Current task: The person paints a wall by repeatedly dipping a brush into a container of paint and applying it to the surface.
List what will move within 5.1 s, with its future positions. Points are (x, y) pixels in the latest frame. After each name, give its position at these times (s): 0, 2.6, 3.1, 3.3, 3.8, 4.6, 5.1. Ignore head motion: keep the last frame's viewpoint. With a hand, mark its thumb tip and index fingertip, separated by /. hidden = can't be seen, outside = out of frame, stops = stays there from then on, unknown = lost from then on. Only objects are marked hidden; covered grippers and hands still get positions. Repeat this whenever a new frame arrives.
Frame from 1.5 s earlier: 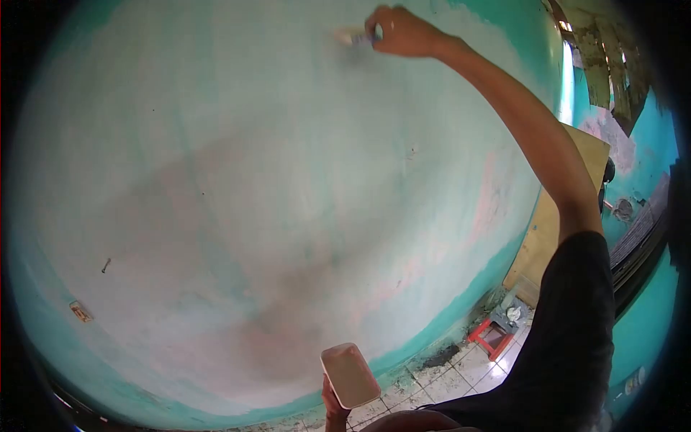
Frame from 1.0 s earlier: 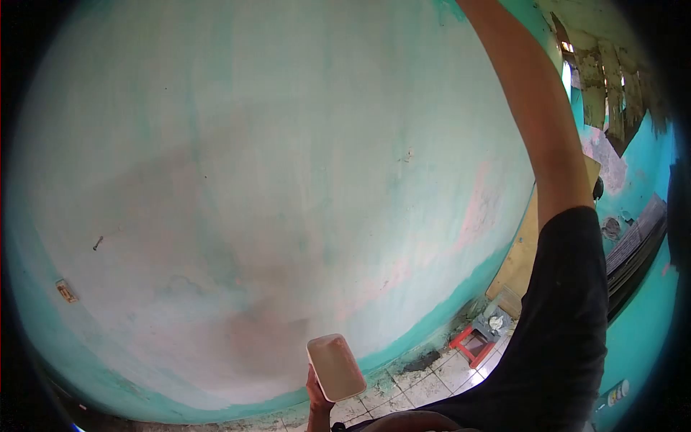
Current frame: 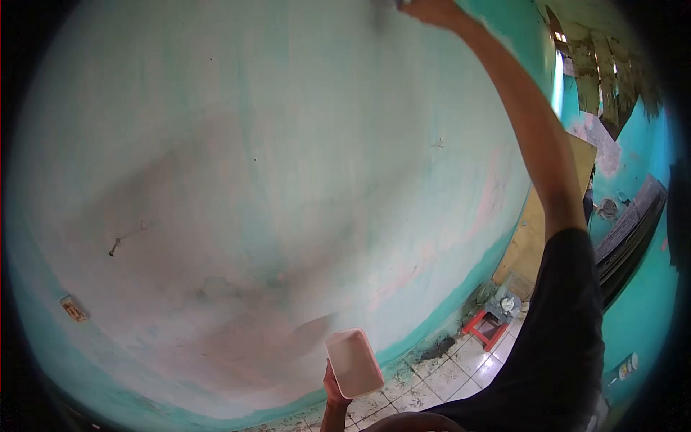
pink rectangular paint container: (354, 364) (364, 381) (339, 400) (343, 396) (357, 390) (429, 371) (428, 372)
paintbrush with blue handle: (399, 4) hidden (388, 297) (399, 185) (380, 326) (443, 372) (459, 368)
left hand: (326, 360)/(344, 351) (343, 379)/(354, 370) (317, 402)/(327, 391) (321, 396)/(331, 385) (327, 393)/(346, 380) (399, 371)/(417, 359) (401, 379)/(417, 361)
right hand: (400, 1)/outside (417, 64)/(416, 57) (396, 305)/(394, 300) (410, 197)/(408, 193) (389, 332)/(383, 326) (453, 373)/(443, 373) (473, 367)/(462, 361)

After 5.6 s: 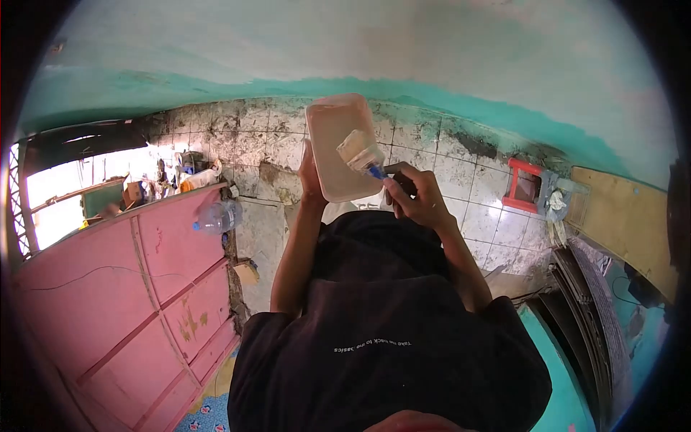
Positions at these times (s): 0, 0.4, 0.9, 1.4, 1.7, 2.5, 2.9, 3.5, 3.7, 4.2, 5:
pink rectangular paint container: (343, 148) (284, 152) (286, 168) (306, 176) (313, 178) (316, 178) (311, 181) (318, 174) (314, 177) (307, 178) (308, 191)
paintbrush with blue handle: (369, 164) (320, 137) (351, 137) (399, 92) (411, 72) (413, 65) (409, 94) (402, 92) (406, 58) (400, 86) (404, 74)
left hand: (302, 140)/(331, 128) (254, 144)/(279, 135) (267, 162)/(281, 156) (286, 170)/(302, 163) (293, 173)/(309, 166) (294, 172)/(307, 168) (291, 176)/(301, 172) (299, 168)/(309, 164) (300, 170)/(310, 167) (292, 173)/(302, 170) (285, 179)/(302, 177)
right hand: (386, 184)/(382, 179) (318, 155)/(322, 151) (349, 145)/(350, 156) (400, 95)/(395, 101) (408, 79)/(404, 85) (410, 72)/(406, 77) (408, 97)/(404, 104) (401, 92)/(398, 101) (407, 61)/(403, 74) (400, 86)/(395, 97) (402, 79)/(399, 89)

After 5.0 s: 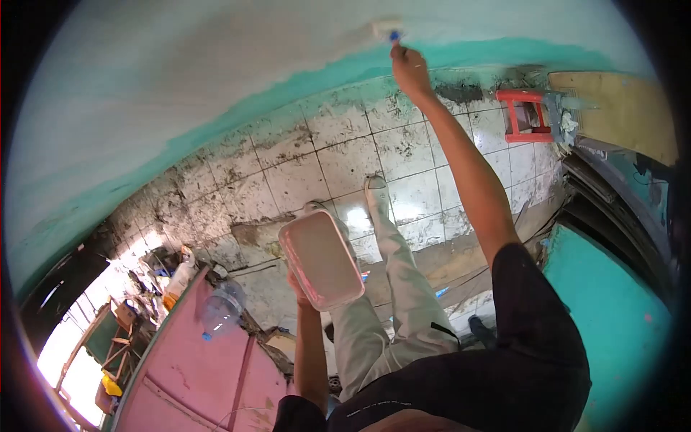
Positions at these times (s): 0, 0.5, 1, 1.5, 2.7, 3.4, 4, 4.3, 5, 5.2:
pink rectangular paint container: (322, 259) (324, 254) (317, 253) (313, 254) (243, 267) (263, 184) (266, 181) (210, 234) (143, 270) (172, 262)
paintbrush with blue handle: (393, 36) (376, 81) (386, 46) (395, 24) outside outside hidden (417, 45) (460, 4) hidden
left hand: (284, 262)/(302, 244) (294, 253)/(306, 241) (295, 258)/(308, 242) (279, 254)/(296, 233) (193, 273)/(236, 221) (206, 169)/(272, 119) (163, 181)/(282, 80) (78, 232)/(243, 40) (28, 242)/(190, 34) (40, 238)/(217, 38)
right hand: (395, 44)/(392, 61) (377, 81)/(379, 92) (385, 55)/(381, 58) (396, 28)/(396, 48) outside outside unknown

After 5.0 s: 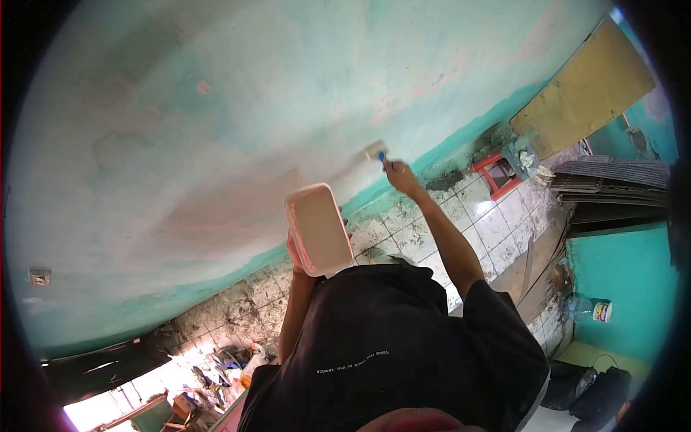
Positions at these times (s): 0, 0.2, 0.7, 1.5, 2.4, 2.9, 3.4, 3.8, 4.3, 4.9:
pink rectangular paint container: (318, 229) (322, 230) (330, 230) (337, 216) (337, 209) (331, 208) (321, 210) (320, 210) (311, 210) (315, 226)
paintbrush with blue handle: (381, 156) (397, 109) (385, 141) (363, 177) (350, 208) (372, 165) (371, 102) (374, 165) stops
left hand: (292, 223)/(324, 202) (295, 224)/(326, 202) (303, 229)/(331, 203) (303, 213)/(328, 194) (307, 200)/(327, 188) (304, 212)/(318, 195) (299, 212)/(314, 194) (295, 213)/(310, 197) (285, 209)/(300, 195) (289, 228)/(306, 211)
right hand: (386, 163)/(389, 169) (408, 122)/(399, 143) (393, 156)/(387, 147) (385, 177)/(367, 168) (367, 208)/(349, 206) (382, 178)/(375, 155) (380, 118)/(375, 100) (377, 170)/(374, 167) (372, 168)/(369, 160) (373, 168)/(370, 159)

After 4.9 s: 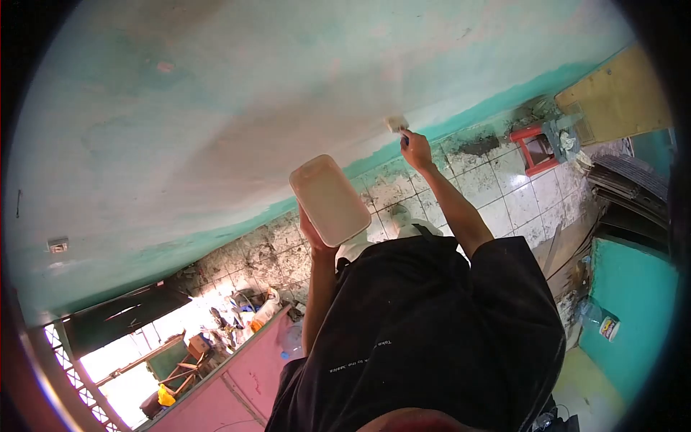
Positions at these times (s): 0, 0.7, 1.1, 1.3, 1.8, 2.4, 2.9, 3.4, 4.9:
pink rectangular paint container: (329, 200) (341, 193) (342, 181) (337, 187) (322, 205) (322, 210) (325, 199) (345, 230) (358, 241)
paintbrush with blue handle: (402, 130) (399, 121) outside (389, 71) outside outside (406, 96) (407, 107) (399, 136)
left hand: (301, 202)/(321, 182) (315, 194)/(333, 173) (314, 179)/(334, 161) (304, 181)/(326, 163) (295, 201)/(313, 188) (295, 204)/(313, 191) (298, 197)/(312, 181) (318, 234)/(339, 214) (343, 233)/(360, 224)
right hand: (402, 133)/(400, 123) (403, 132)/(399, 120) (401, 11)/outside (394, 89)/(390, 68) outside outside (407, 101)/(404, 97) (410, 118)/(408, 104) (401, 143)/(403, 148)

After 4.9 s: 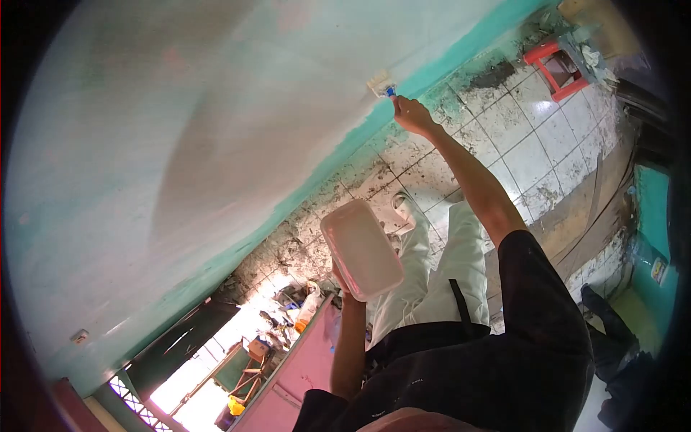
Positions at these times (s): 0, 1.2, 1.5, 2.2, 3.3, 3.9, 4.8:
pink rectangular paint container: (362, 249) (338, 237) (309, 238) (293, 224) (292, 254) (331, 270) (573, 183)
paintbrush with blue handle: (388, 91) (347, 58) outside outside hidden (306, 330) (600, 231)
left hand: (340, 246)/(361, 224) (301, 245)/(323, 216) (270, 241)/(297, 208) (255, 230)/(279, 195) (256, 265)/(277, 221) (281, 269)/(304, 227) (533, 156)/(558, 136)
right hand: (392, 100)/(398, 104) (352, 73)/(360, 72) outside outside/(365, 15) unknown

